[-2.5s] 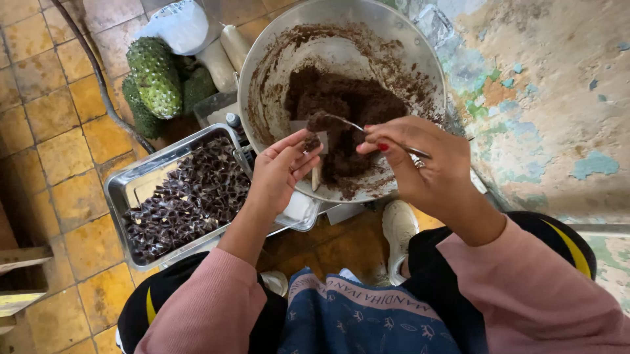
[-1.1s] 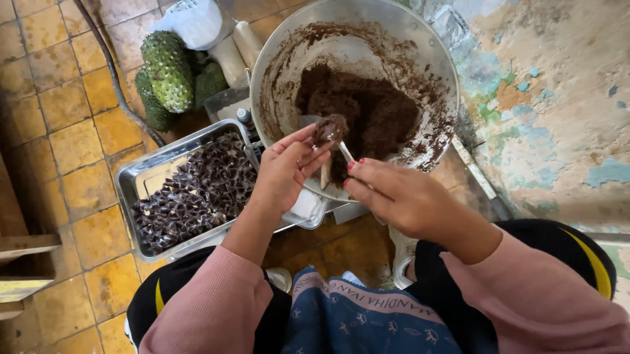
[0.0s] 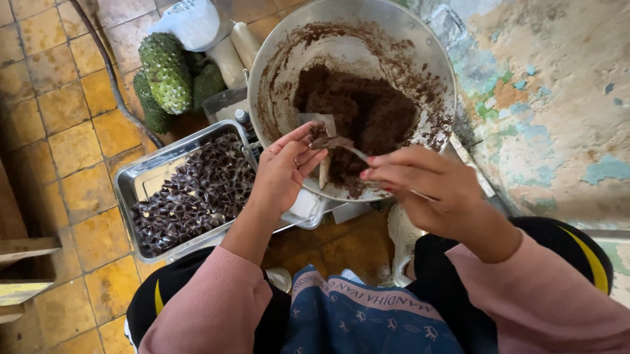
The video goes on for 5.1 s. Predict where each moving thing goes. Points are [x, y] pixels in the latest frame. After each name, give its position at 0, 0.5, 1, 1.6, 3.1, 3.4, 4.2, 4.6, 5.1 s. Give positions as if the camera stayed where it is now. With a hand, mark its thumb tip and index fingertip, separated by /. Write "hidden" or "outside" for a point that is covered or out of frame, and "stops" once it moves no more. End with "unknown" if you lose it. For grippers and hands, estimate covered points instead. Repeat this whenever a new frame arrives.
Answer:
metal spoon: [363, 157] [367, 139] [384, 126] [372, 144] [341, 201] stops
clear plastic wrapper with chocolate paste: [317, 131] [317, 133] [321, 134] [324, 136] [325, 141] [336, 147] [344, 162] [352, 160] [348, 156]
left hand: [304, 143]/[314, 125] [308, 144]/[319, 131] [313, 146]/[322, 129] [311, 149]/[319, 132] [310, 149]/[322, 140] [315, 152]/[326, 145] [330, 165]/[347, 152] [342, 167]/[350, 152] [342, 166]/[344, 144]
right hand: [386, 181]/[375, 175] [390, 160]/[380, 153] [403, 145]/[396, 136] [388, 168]/[376, 161] [357, 160]/[351, 147] [362, 166]/[350, 159] [353, 159]/[358, 148] [355, 158]/[358, 148] [360, 164]/[356, 138]

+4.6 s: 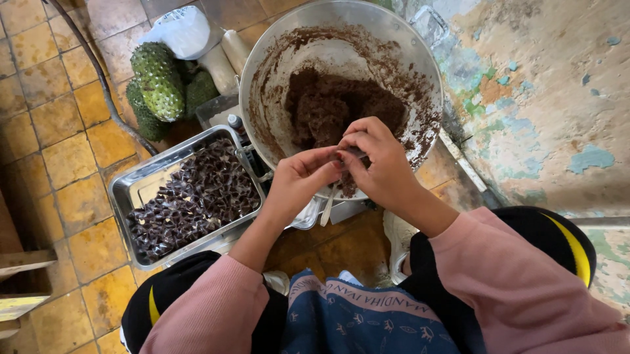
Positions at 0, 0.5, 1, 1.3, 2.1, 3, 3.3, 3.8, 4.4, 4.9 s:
left hand: [331, 166]/[339, 150] [331, 164]/[332, 142] [325, 157]/[328, 141] [326, 158]/[327, 142] [327, 159]/[329, 148] [333, 168]/[313, 127] [331, 168]/[326, 140] [348, 190]/[334, 143] [347, 188]/[332, 137] [343, 184]/[337, 140]
right hand: [343, 155]/[345, 146] [349, 162]/[344, 136] [345, 156]/[340, 145] [343, 156]/[337, 147] [341, 160]/[337, 151] [344, 163]/[343, 155] [356, 144]/[355, 140] stops

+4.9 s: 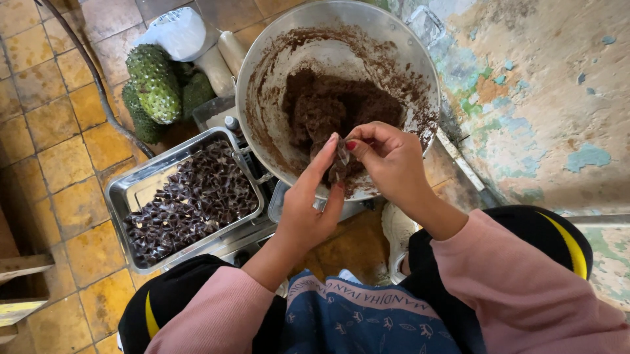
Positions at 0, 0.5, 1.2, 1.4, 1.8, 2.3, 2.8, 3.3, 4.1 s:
left hand: [339, 185]/[333, 141] [338, 186]/[334, 145] [331, 185]/[338, 145] [329, 184]/[340, 147] [324, 180]/[339, 152] [324, 178]/[336, 156] [328, 178]/[315, 141] [334, 172]/[329, 158] [310, 155]/[319, 148]
right hand: [351, 145]/[350, 142] [356, 144]/[353, 139] [356, 145]/[357, 140] [355, 146]/[357, 143] [356, 150]/[356, 148] [353, 155]/[355, 151] [349, 156]/[351, 153] [346, 161]/[345, 157] [343, 168]/[341, 149]

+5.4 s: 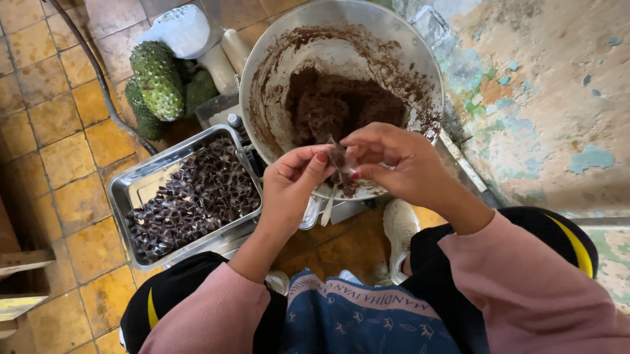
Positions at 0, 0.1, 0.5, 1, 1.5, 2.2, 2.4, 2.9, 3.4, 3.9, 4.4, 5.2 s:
clear plastic wrapper with chocolate paste: [339, 158] [339, 160] [341, 162] [341, 161] [341, 164] [345, 170] [345, 168] [341, 171] [348, 172] [346, 178] [302, 180] [187, 226]
left hand: [318, 157]/[329, 150] [323, 159]/[333, 152] [330, 165]/[337, 156] [332, 167]/[336, 158] [328, 165]/[336, 155] [335, 172]/[338, 160] [332, 171]/[335, 160] [330, 171]/[333, 161] [334, 171]/[338, 156] [336, 183]/[340, 173] [296, 188]/[292, 169] [190, 226]/[192, 219]
right hand: [356, 173]/[345, 146] [356, 169]/[347, 154] [353, 168]/[353, 163] [349, 169]/[349, 153] [359, 160]/[347, 141] [353, 177]/[347, 160] [367, 171]/[356, 137] [349, 176]/[342, 159] [362, 186]/[360, 149] [353, 189]/[353, 163] [315, 193]/[302, 158] [187, 229]/[174, 218]

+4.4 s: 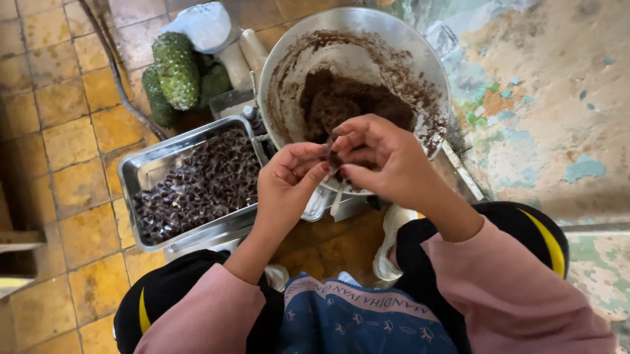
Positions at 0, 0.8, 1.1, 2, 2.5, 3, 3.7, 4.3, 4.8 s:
clear plastic wrapper with chocolate paste: [332, 157] [211, 199] [187, 184] [195, 146] [200, 141] hidden hidden hidden hidden
left hand: [323, 167]/[321, 149] [212, 202]/[214, 195] [191, 191]/[178, 177] [296, 278]/[296, 261] [306, 273]/[306, 254] [323, 276]/[322, 254] [358, 312]/[354, 287] [353, 321]/[348, 293] [348, 319]/[344, 286]
right hand: [345, 168]/[337, 134] [213, 201]/[202, 189] [195, 188]/[175, 175] [198, 146]/[193, 143] [206, 138]/[196, 131] [209, 138]/[192, 134] [328, 244]/[311, 237] [306, 203]/[299, 190] [303, 195]/[298, 190]

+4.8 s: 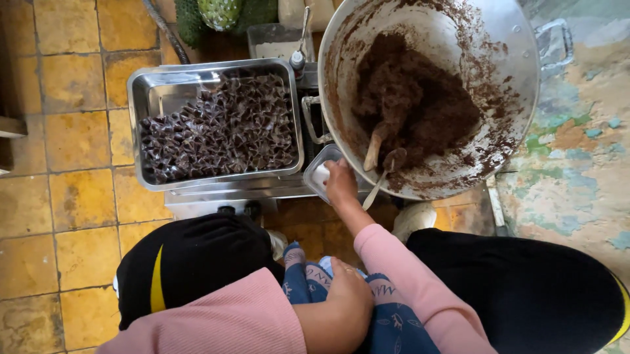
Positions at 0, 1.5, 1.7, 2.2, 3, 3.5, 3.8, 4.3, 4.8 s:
metal spoon: [382, 179] [382, 179] [382, 179] [397, 163] [411, 150] [425, 142] [434, 144] [450, 137] [424, 147]
clear plastic wrapper: [323, 174] [398, 149] [407, 149] [383, 148] [364, 169] [363, 164] [363, 163] [360, 152] [369, 146]
left hand: [353, 320]/[354, 284] [394, 167]/[388, 138] [395, 143]/[397, 138] [377, 145]/[367, 144] [358, 162]/[357, 156] [357, 161]/[357, 156] [356, 160]/[357, 155] [352, 144]/[353, 138] [354, 131]/[360, 132]
right hand: [329, 171]/[325, 164] [412, 144]/[410, 133] [433, 144]/[429, 132] [387, 183]/[379, 175] [419, 141]/[414, 142] [441, 134]/[432, 142] [457, 131]/[445, 139] [493, 122]/[472, 133] [437, 173]/[431, 167]

